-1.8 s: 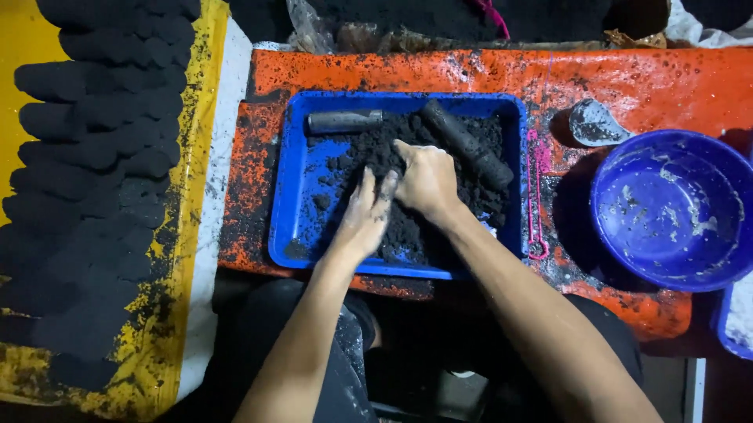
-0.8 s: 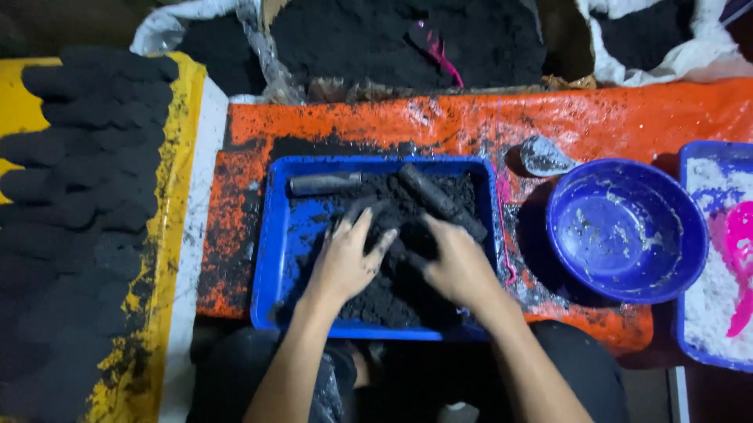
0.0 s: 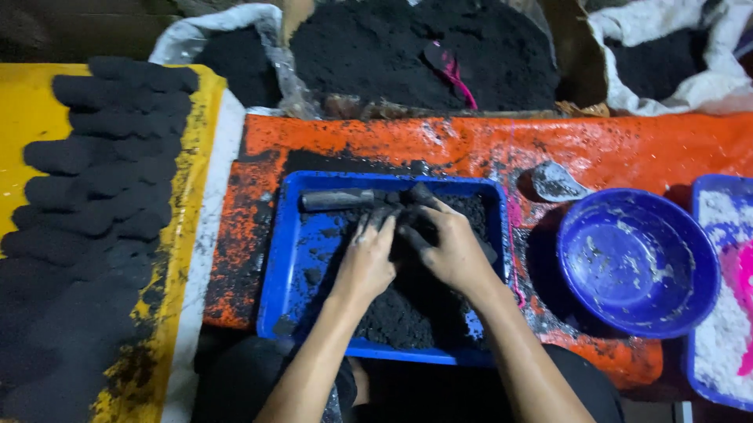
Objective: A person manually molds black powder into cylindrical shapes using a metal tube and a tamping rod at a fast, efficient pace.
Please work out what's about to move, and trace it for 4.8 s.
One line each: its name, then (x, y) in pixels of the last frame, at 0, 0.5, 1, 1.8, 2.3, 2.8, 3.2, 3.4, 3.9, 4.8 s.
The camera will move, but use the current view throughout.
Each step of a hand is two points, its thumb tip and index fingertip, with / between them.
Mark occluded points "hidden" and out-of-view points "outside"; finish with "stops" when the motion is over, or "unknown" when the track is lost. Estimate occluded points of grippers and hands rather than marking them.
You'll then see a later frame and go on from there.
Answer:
damp black powder mixture: (406, 276) (398, 275) (395, 275) (396, 276) (399, 275) (398, 276) (397, 275) (397, 276) (396, 276) (389, 275)
left hand: (392, 258)/(393, 210) (389, 255)/(392, 238) (399, 258)/(392, 218) (386, 262)/(391, 226) (391, 246)/(386, 253) (393, 245)/(386, 212) (409, 280)/(406, 240) (391, 260)/(398, 235) (396, 252)/(388, 257) (385, 267)/(351, 251)
right hand: (403, 233)/(401, 217) (419, 219)/(420, 208) (423, 241)/(406, 218) (408, 229)/(403, 220) (420, 230)/(407, 220) (426, 227)/(409, 215) (426, 229)/(408, 214) (406, 226)/(396, 221) (428, 234)/(417, 225) (379, 305)/(366, 227)

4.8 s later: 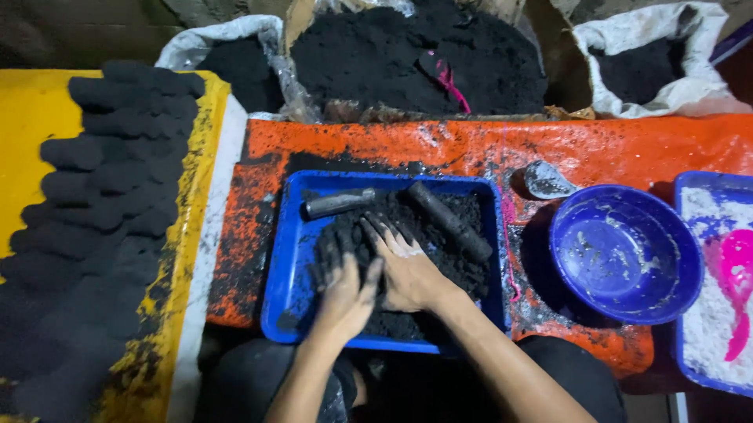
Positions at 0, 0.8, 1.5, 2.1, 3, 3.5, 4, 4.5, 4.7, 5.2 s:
black tamping rod: (451, 221) (451, 221) (451, 221) (451, 221) (451, 221) (451, 221) (451, 221) (445, 216) (404, 218) (357, 221)
damp black powder mixture: (388, 268) (396, 269) (397, 274) (393, 272) (428, 275) (422, 279) (422, 279) (426, 274) (407, 282) (390, 277)
left hand: (385, 259)/(351, 246) (393, 229)/(364, 215) (426, 308)/(399, 248) (402, 248)/(393, 255) (436, 278)/(400, 228) (442, 303)/(421, 252) (420, 258)/(410, 252) (408, 294)/(400, 245) (394, 300)/(387, 258) (380, 292)/(373, 258)
right hand: (379, 298)/(365, 223) (376, 255)/(370, 231) (423, 224)/(418, 209) (427, 209)/(422, 200) (430, 208)/(425, 193) (431, 205)/(425, 189) (445, 196)/(445, 175) (452, 237)/(451, 192) (423, 238)/(411, 190) (379, 242)/(362, 211)

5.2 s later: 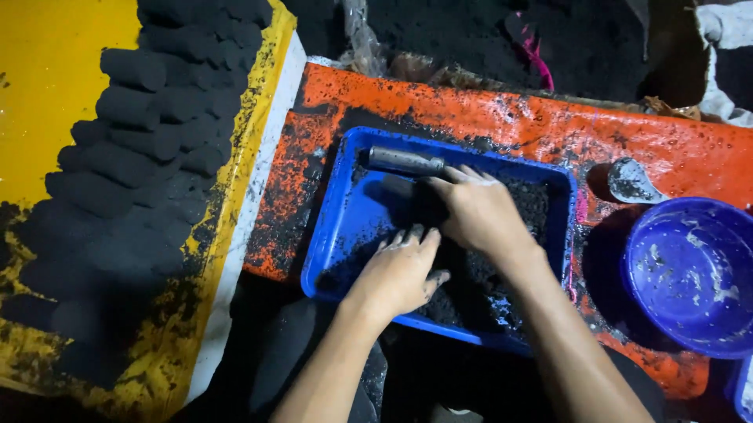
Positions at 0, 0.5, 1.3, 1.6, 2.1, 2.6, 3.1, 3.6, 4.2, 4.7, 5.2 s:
black tamping rod: (424, 194) (410, 190) (397, 156) (377, 143) (368, 151) (370, 158) (359, 163) stops
damp black powder mixture: (453, 261) (452, 263) (443, 260) (434, 255) (433, 251) (438, 253) (456, 252) (461, 261) (461, 251) (446, 246) (469, 248)
left hand: (441, 275)/(435, 236) (403, 244)/(389, 218) (418, 183)/(406, 153) (393, 160)/(365, 138) (391, 166)/(358, 142) (385, 161)/(338, 134) (452, 200)/(412, 188) (446, 235)/(435, 220) (483, 234)/(444, 218) (444, 224)/(424, 200) (481, 197)/(430, 159)
right hand: (444, 221)/(429, 183) (489, 223)/(498, 184) (443, 301)/(480, 210) (423, 255)/(447, 197) (436, 248)/(443, 205) (446, 259)/(450, 213) (478, 218)/(458, 188) (507, 241)/(515, 223) (449, 289)/(479, 231) (438, 250)/(448, 217) (483, 256)/(492, 202)

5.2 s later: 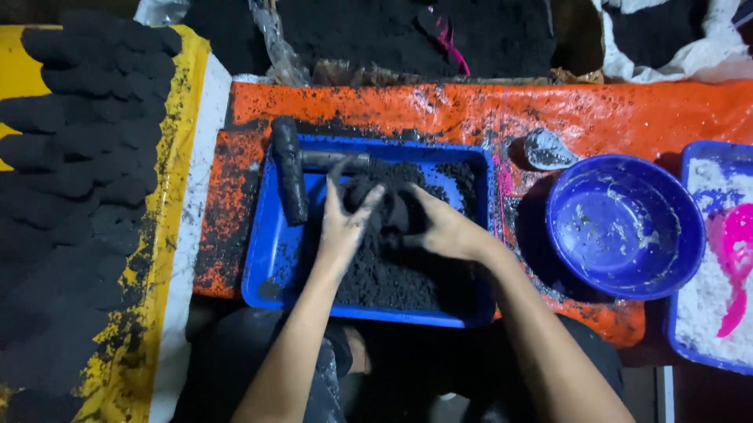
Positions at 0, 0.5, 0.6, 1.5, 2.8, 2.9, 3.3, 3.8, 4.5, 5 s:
damp black powder mixture: (391, 235) (396, 240) (397, 240) (399, 243) (391, 240) (390, 238) (396, 241) (400, 235) (378, 238) (375, 237)
left hand: (388, 186)/(342, 157) (435, 285)/(436, 216) (440, 265)/(437, 219) (430, 259)/(437, 212) (398, 245)/(377, 210) (407, 256)/(400, 232) (416, 230)/(403, 222) (406, 227)/(400, 194) (345, 214)/(344, 195) (343, 234)/(353, 210)
right hand: (403, 240)/(409, 189) (456, 177)/(465, 163) (456, 168)/(465, 158) (420, 182)/(419, 174) (376, 181)/(382, 167) (379, 172)/(385, 165) (421, 163)/(416, 172) (413, 177)/(417, 167) (371, 220)/(373, 202) (384, 227)/(389, 220)

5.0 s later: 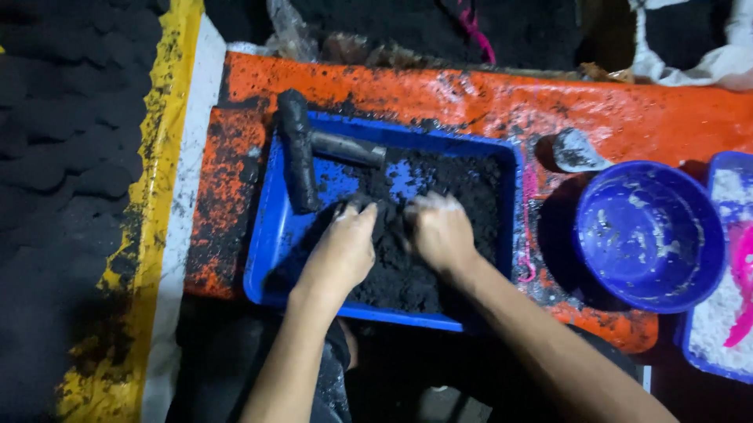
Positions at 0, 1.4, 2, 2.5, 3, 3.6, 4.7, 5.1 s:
damp black powder mixture: (398, 237) (399, 235) (402, 236) (406, 233) (422, 236) (426, 239) (406, 238) (410, 234)
left hand: (366, 234)/(375, 208) (388, 202)/(375, 178) (396, 195)/(387, 172) (436, 209)/(410, 160) (420, 218)/(421, 177) (434, 193)/(415, 220) (435, 221)/(421, 160) (409, 196)/(397, 159)
right hand: (406, 226)/(410, 218) (396, 261)/(436, 190) (424, 222)/(430, 209) (462, 136)/(416, 162) (447, 183)/(443, 187) (454, 172)/(442, 183) (420, 167)/(417, 193) (437, 174)/(443, 159)

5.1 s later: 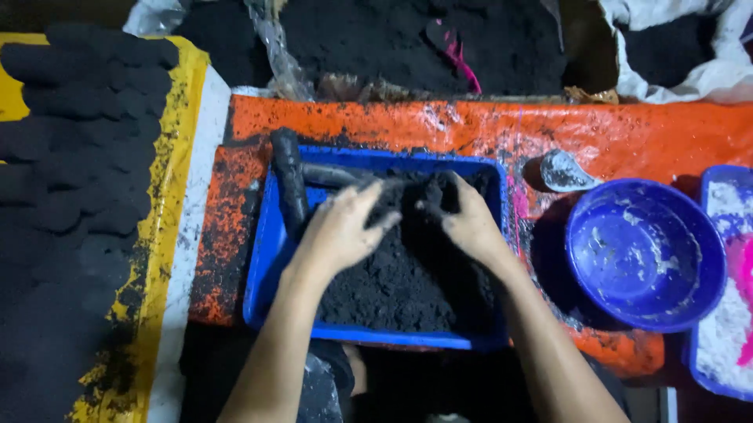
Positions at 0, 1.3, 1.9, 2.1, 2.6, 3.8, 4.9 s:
damp black powder mixture: (398, 261) (407, 259) (395, 264) (394, 264) (396, 263) (409, 262) (427, 269)
left hand: (394, 225)/(383, 189) (402, 233)/(400, 207) (385, 256)/(352, 215) (380, 259)/(356, 229) (384, 257)/(362, 232) (407, 309)/(376, 303) (402, 206)/(392, 231)
right hand: (421, 202)/(427, 188) (427, 224)/(425, 208) (388, 245)/(409, 184) (385, 286)/(383, 211) (381, 248)/(375, 233) (412, 243)/(415, 213) (432, 236)/(426, 206)

